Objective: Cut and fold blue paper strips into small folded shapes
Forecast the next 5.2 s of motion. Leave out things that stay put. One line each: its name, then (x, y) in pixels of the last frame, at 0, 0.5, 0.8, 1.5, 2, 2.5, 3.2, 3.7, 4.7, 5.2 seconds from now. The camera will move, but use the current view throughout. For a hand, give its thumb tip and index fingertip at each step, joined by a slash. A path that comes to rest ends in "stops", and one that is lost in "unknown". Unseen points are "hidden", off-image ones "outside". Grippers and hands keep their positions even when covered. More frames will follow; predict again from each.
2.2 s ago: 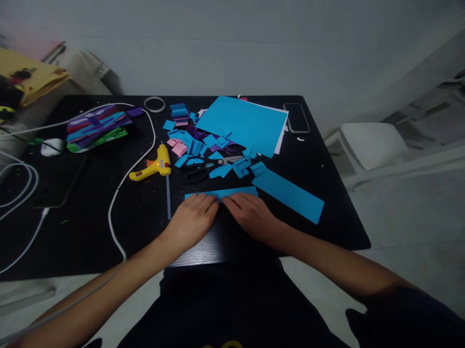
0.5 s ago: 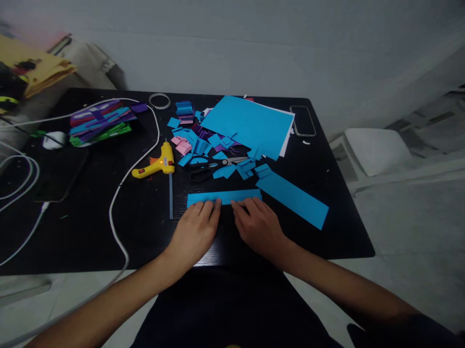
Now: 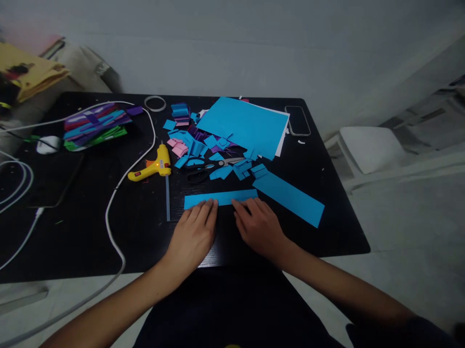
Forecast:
left hand: (212, 219)/(218, 202) (222, 223)/(221, 201) (224, 223)/(223, 201) (225, 225)/(224, 201) (225, 225)/(223, 203) (209, 211)/(212, 213) (206, 210)/(212, 211) (207, 217)/(219, 203) (205, 222)/(200, 204) (226, 231)/(224, 209)
right hand: (237, 212)/(232, 200) (238, 213)/(232, 199) (246, 211)/(244, 197) (256, 208)/(256, 193) (231, 219)/(227, 204) (236, 209)/(231, 210) (237, 206)/(232, 209) (235, 215)/(226, 206) (233, 219)/(223, 202) (234, 218)/(229, 202)

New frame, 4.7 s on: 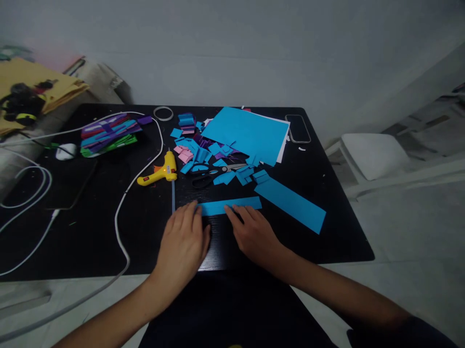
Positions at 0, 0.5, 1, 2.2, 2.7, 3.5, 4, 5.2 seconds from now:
narrow folded blue paper strip: (224, 207) (225, 207) (225, 206) (226, 206) (225, 207) (227, 187) (218, 216) (209, 211)
left hand: (209, 226)/(204, 208) (229, 236)/(227, 213) (229, 235)/(224, 211) (209, 232)/(204, 213) (209, 232)/(204, 213) (177, 142)/(194, 148) (230, 194)/(225, 199) (223, 178)/(227, 191)
right hand: (236, 224)/(226, 207) (236, 222)/(232, 206) (253, 218)/(251, 203) (216, 232)/(213, 212) (246, 223)/(242, 207) (233, 186)/(229, 176) (229, 182)/(229, 183) (229, 186)/(232, 186)

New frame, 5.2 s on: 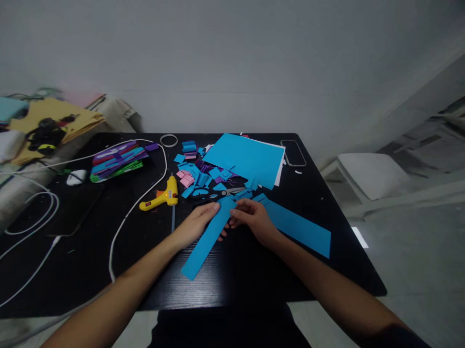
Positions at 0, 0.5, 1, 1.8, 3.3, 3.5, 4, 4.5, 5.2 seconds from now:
narrow folded blue paper strip: (209, 238) (208, 247) (203, 251) (203, 247) (201, 248) stops
left hand: (223, 203)/(227, 216) (225, 210)/(226, 219) (226, 212)/(226, 223) (231, 221)/(229, 238) (232, 220)/(227, 226) (231, 220)/(225, 227) (229, 215)/(225, 222) stops
right hand: (229, 212)/(232, 211) (228, 214)/(232, 213) (227, 217)/(229, 217) (223, 233)/(227, 226) (229, 214)/(229, 211) (229, 216)/(228, 211) (229, 217)/(228, 209) (228, 223)/(227, 213) (227, 223)/(229, 219)

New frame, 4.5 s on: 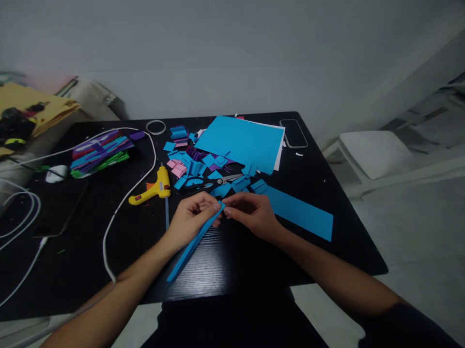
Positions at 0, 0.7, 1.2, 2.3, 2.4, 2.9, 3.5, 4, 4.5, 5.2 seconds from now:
narrow folded blue paper strip: (195, 241) (194, 240) (192, 240) (188, 246) (188, 246) (190, 241) (193, 241) (198, 242) (202, 231) (207, 224)
right hand: (224, 213)/(222, 203) (223, 213)/(225, 209) (223, 214)/(224, 210) (223, 213)/(222, 208) (223, 213)/(223, 209) (224, 213)/(223, 211) (223, 212)/(226, 214) (224, 210)/(227, 212) (228, 201)/(232, 205) (229, 197)/(231, 199)

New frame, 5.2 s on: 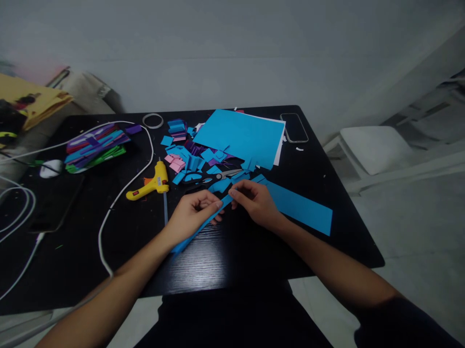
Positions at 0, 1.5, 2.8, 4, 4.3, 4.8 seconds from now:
narrow folded blue paper strip: (206, 219) (213, 212) (212, 215) (218, 207) (220, 206) (230, 192)
right hand: (228, 192)/(231, 195) (224, 195)/(230, 200) (223, 200)/(225, 200) (224, 194)/(230, 201) (225, 192)/(230, 201) (233, 183)/(236, 189)

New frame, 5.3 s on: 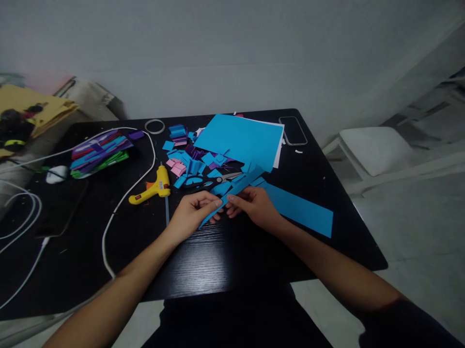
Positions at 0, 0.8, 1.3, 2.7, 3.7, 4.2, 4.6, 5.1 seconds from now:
narrow folded blue paper strip: (232, 193) (230, 197) (229, 194) (220, 212) (235, 188) (236, 189) (235, 189) (239, 183)
right hand: (225, 198)/(229, 203) (223, 201)/(225, 207) (226, 196)/(229, 202) (217, 215)/(223, 217) (244, 175)/(244, 184) (224, 200)/(229, 208) (223, 200)/(228, 208) (226, 196)/(232, 203)

